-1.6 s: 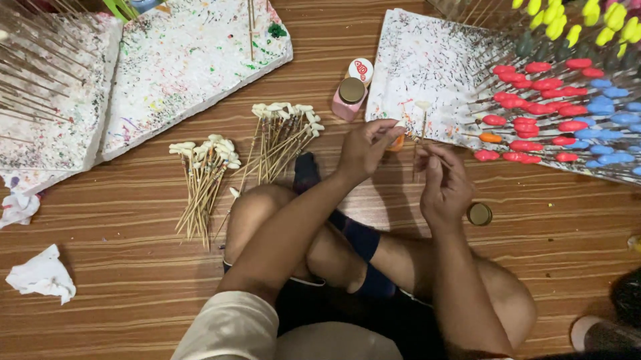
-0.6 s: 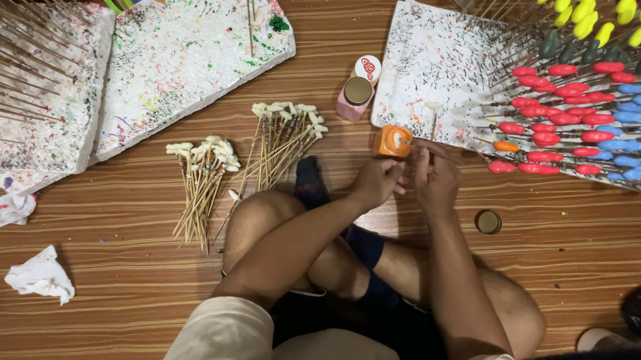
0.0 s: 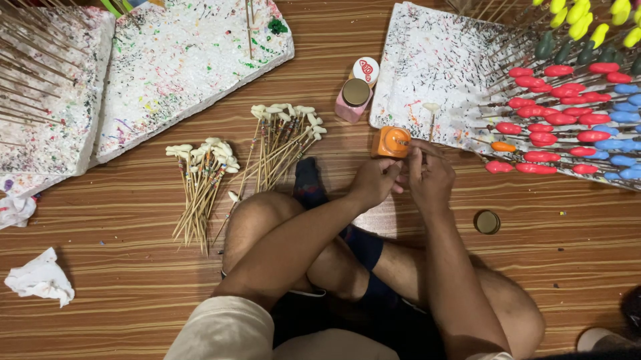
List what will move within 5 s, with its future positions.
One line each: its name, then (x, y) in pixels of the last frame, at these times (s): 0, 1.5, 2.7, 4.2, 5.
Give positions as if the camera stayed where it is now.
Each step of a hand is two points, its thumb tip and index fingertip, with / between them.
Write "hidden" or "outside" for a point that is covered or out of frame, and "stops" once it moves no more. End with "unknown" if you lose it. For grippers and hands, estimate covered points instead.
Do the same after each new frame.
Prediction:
skewer with orange-painted figure: (403, 142) (406, 154) (406, 146) (409, 146) (413, 141)
left hand: (398, 165)/(403, 172) (402, 150)/(406, 148) (390, 153)/(386, 124) stops
right hand: (418, 151)/(411, 146) (431, 176)/(422, 168) (412, 167)/(408, 152) (411, 164)/(409, 149) (415, 159)/(414, 146)

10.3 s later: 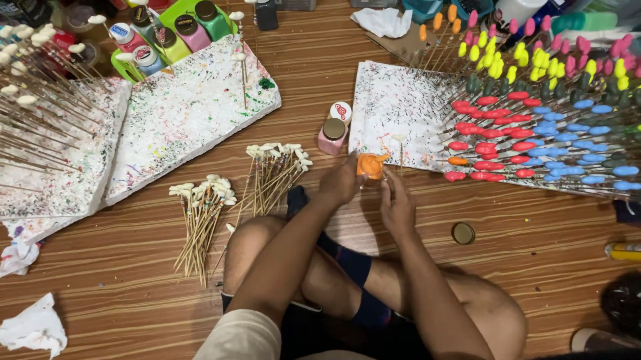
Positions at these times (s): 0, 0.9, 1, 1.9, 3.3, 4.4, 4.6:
skewer with orange-painted figure: (383, 164) (395, 161) (387, 158) (376, 172) (345, 124) (378, 161) (382, 170)
skewer with white figure: (402, 160) (402, 160) (402, 160) (402, 160) (418, 179) (458, 174) (457, 178)
left hand: (362, 177)/(355, 154) (385, 173)/(390, 164) (390, 185)/(397, 169) (372, 162)/(379, 160) (336, 140)/(345, 133) (368, 165)/(375, 166) (372, 174)/(381, 175)
right hand: (384, 184)/(383, 169) (399, 184)/(399, 173) (392, 179)/(389, 169) (407, 175)/(407, 167) (398, 174)/(387, 173) (454, 169)/(443, 166) (457, 177)/(444, 174)

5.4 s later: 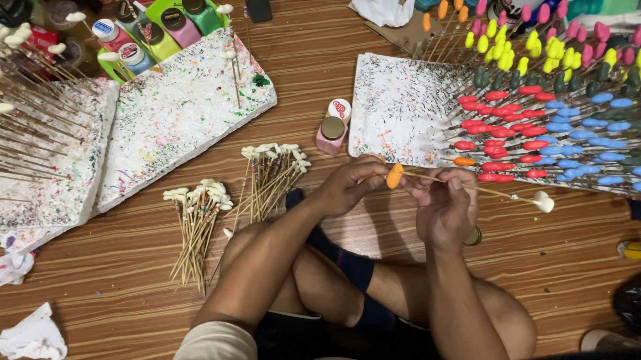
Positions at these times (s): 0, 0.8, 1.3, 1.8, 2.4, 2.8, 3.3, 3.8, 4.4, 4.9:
skewer with orange-painted figure: (393, 176) (370, 138) (359, 130) (368, 143) (388, 173) (391, 173) (389, 173) (348, 118) (351, 119) (357, 118)
skewer with white figure: (474, 188) (467, 181) (420, 176) (453, 180) (464, 181) (468, 182) (466, 183) (426, 195) (407, 158) (402, 164)
left hand: (382, 179)/(394, 178) (361, 149)/(371, 145) (355, 143)/(364, 135) (363, 152)/(373, 148) (384, 178)/(394, 180) (386, 180)/(396, 180) (384, 177)/(394, 179) (345, 136)/(355, 129) (349, 136)/(359, 123) (353, 144)/(356, 126)
right hand: (460, 177)/(447, 174) (429, 160)/(420, 164) (398, 169)/(390, 169) (424, 163)/(413, 161) (459, 175)/(446, 172) (458, 175)/(447, 172) (457, 175)/(446, 172) (415, 167)/(412, 158) (398, 172)/(404, 185) (398, 176)/(398, 187)

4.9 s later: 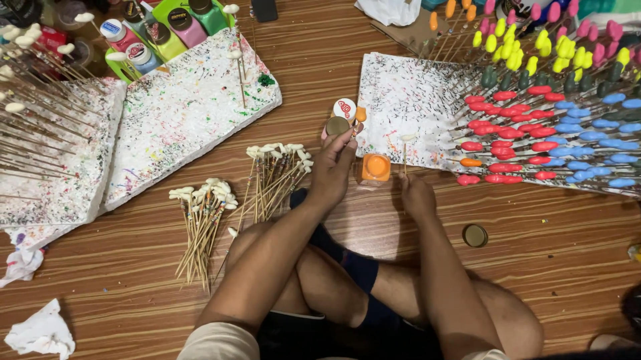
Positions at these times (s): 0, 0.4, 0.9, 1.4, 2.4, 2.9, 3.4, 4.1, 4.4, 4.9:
skewer with orange-painted figure: (360, 119) (362, 119) (362, 117) (374, 112) (413, 15) (413, 22) (413, 20) (415, 28) (414, 28) (405, 35)
skewer with white figure: (406, 165) (397, 172) (391, 173) stops
left hand: (356, 145)/(359, 127) (358, 146)/(361, 131) (360, 145)/(362, 131) (369, 145)/(368, 128) (409, 33)/(411, 26) (407, 40)/(409, 32) (407, 40)/(409, 33) (407, 47)/(409, 41) (409, 50)/(408, 41) (372, 97)/(375, 87)
right hand: (402, 176)/(402, 188) (393, 176)/(393, 185) (407, 166)/(420, 159) (405, 156)/(414, 151) (403, 134)/(415, 129) (399, 138)/(411, 133) (399, 139)/(411, 134) (399, 139)/(411, 132) (401, 138)/(413, 132) (404, 147)/(411, 138)

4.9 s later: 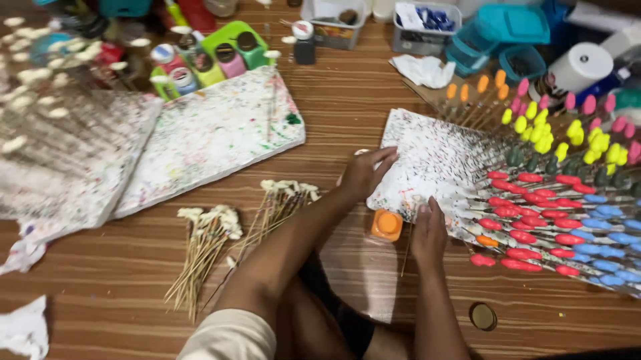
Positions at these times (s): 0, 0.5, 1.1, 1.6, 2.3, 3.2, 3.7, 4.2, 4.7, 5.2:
skewer with white figure: hidden hidden hidden hidden hidden (387, 244) (393, 262) (398, 265) (406, 262) (403, 262)
left hand: (392, 159)/(397, 149) (320, 191)/(322, 182) (264, 187)/(264, 175) (271, 186)/(274, 182) (276, 199)/(266, 194) (383, 232)/(394, 225) (374, 214)/(393, 213) (392, 242)/(408, 246) (402, 256)/(413, 235) (401, 248)/(400, 220)
right hand: (421, 208)/(430, 198) (417, 236)/(414, 223) (426, 249)/(421, 238) (429, 245)/(423, 233) (427, 252)/(423, 239) (401, 255)/(412, 242) (387, 277)/(388, 265) (399, 274)/(396, 265) (406, 272)/(403, 262) (402, 272)/(401, 268)

